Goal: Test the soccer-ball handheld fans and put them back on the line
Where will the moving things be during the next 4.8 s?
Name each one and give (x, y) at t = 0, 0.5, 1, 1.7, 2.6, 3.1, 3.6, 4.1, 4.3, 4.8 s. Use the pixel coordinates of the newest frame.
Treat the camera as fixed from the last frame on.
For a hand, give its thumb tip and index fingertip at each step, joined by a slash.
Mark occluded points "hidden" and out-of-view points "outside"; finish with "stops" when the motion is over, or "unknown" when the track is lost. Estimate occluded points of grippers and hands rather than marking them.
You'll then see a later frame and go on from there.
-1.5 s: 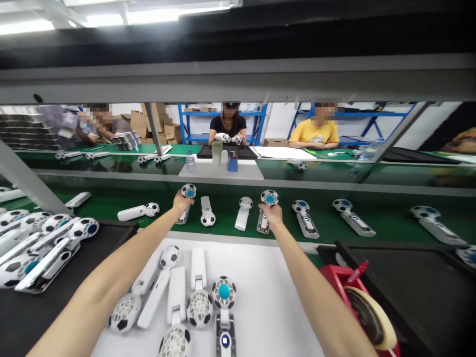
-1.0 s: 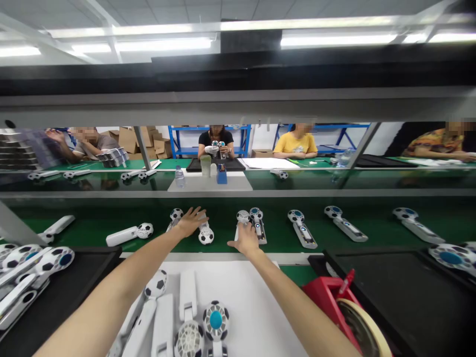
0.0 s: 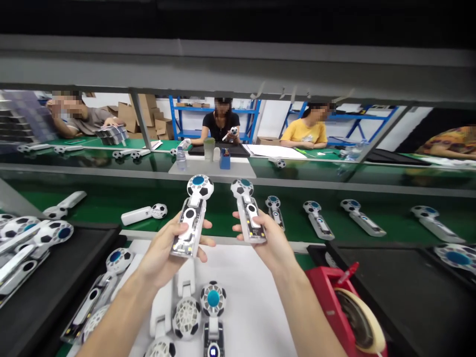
soccer-ball handheld fan: (192, 216) (189, 220) (194, 221) (192, 228) (198, 236) (196, 233) (146, 244) (32, 269) (126, 241) (174, 228)
soccer-ball handheld fan: (248, 210) (243, 220) (240, 220) (242, 224) (241, 227) (253, 224) (266, 216) (277, 209) (239, 210) (275, 210)
left hand: (191, 221)/(199, 214) (198, 235)/(203, 217) (206, 243)/(201, 217) (203, 257)/(206, 223) (208, 257)/(211, 229) (211, 266)/(209, 228) unknown
right hand: (250, 217)/(243, 209) (237, 236)/(241, 211) (232, 242)/(236, 206) (232, 249)/(237, 211) (233, 241)/(238, 207) (236, 241)/(244, 214) unknown

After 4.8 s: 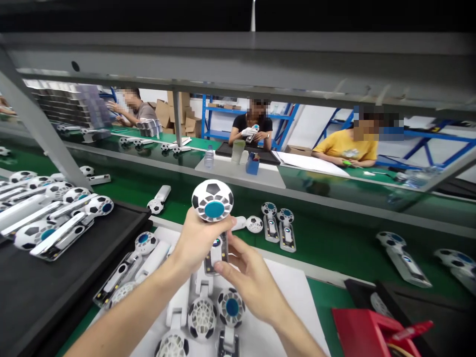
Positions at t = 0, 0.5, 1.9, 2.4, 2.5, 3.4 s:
soccer-ball handheld fan: (214, 226) (241, 221) (248, 225) (249, 212) (250, 216) (242, 225)
soccer-ball handheld fan: (246, 224) (246, 224) (246, 224) (246, 224) (246, 224) (294, 236)
left hand: (234, 218)/(230, 215) (266, 218)/(255, 222) (264, 208)/(248, 202) (262, 218)/(249, 205) (261, 224)/(255, 213) (249, 240)/(250, 217)
right hand: (214, 264)/(210, 236) (236, 260)/(234, 242) (252, 252)/(236, 233) (254, 240)/(245, 214) (262, 229)/(251, 214) (284, 230)/(287, 228)

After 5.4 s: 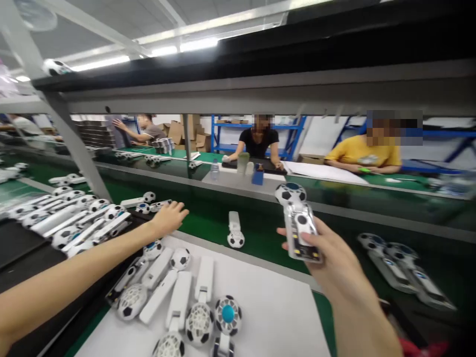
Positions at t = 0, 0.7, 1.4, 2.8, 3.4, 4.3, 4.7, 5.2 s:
soccer-ball handheld fan: (299, 223) (301, 227) (274, 232) (284, 222) (256, 231) (258, 230) (260, 228) (298, 231)
soccer-ball handheld fan: (235, 229) (247, 204) (221, 220) (229, 217) (219, 222) (220, 224) (218, 224) (98, 228)
left hand: (190, 221)/(191, 213) (239, 214)/(236, 207) (222, 237)/(226, 218) (216, 234)/(224, 218) (227, 244)/(231, 222) (227, 247)/(231, 224) (225, 246)/(231, 225) (146, 215)/(139, 221)
right hand: (298, 228)/(294, 213) (294, 232)/(286, 220) (270, 246)/(268, 224) (277, 244)/(295, 218) (256, 257)/(257, 222) (259, 251)/(261, 223) (261, 251)/(266, 223) unknown

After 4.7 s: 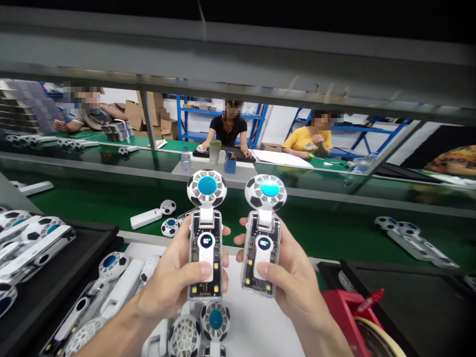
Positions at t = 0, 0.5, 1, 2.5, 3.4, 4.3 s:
soccer-ball handheld fan: (263, 236) (280, 224) (295, 213) (337, 234) stops
soccer-ball handheld fan: (205, 236) hidden (144, 182) (218, 220) stops
soccer-ball handheld fan: (153, 214) (153, 214) (153, 214) (196, 212) (206, 223) (205, 223)
soccer-ball handheld fan: (176, 224) (176, 224) (176, 224) (248, 220) (254, 226) (251, 228)
left hand: (215, 261)/(216, 228) (71, 251)/(55, 266) (161, 181)/(155, 183) (202, 219)/(203, 200) (213, 252)/(212, 217) (217, 263)/(218, 222)

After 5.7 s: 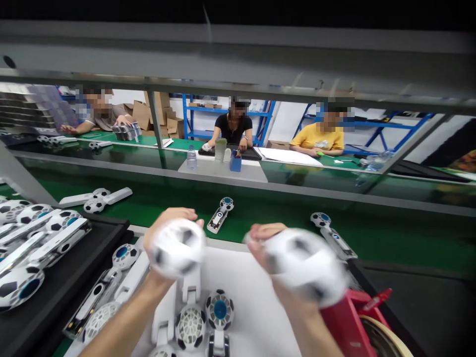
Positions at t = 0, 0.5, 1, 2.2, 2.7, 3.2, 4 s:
soccer-ball handheld fan: (177, 248) (177, 217) (176, 193) (228, 223) stops
soccer-ball handheld fan: (297, 263) hidden hidden hidden outside outside outside
soccer-ball handheld fan: (219, 327) (219, 327) (219, 327) hidden hidden outside outside

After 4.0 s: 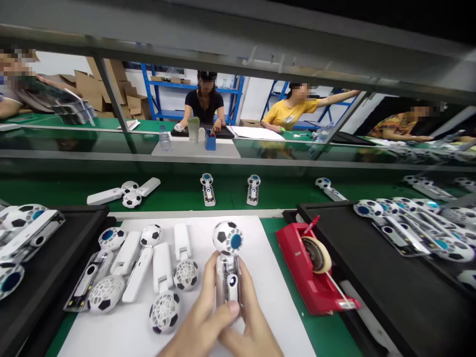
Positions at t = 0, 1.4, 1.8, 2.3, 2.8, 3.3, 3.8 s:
soccer-ball handheld fan: (230, 268) (287, 271) stops
soccer-ball handheld fan: (184, 258) (239, 241) (254, 221) (247, 191) (238, 188) (238, 198) (238, 198)
soccer-ball handheld fan: (164, 288) (168, 292) (192, 245) (201, 212) (185, 186) (195, 201) (197, 200)
left hand: (231, 294)/(220, 251) (150, 289)/(179, 270) (190, 228)/(202, 238) (211, 223)/(213, 198) (201, 206)/(186, 183) (204, 218)/(204, 191) (207, 224)/(205, 190)
right hand: (224, 311)/(237, 260) (243, 246)/(233, 236) (262, 225)/(248, 215) (246, 202)/(250, 173) (234, 206)/(247, 175) (234, 208)/(235, 180) (231, 214)/(236, 177)

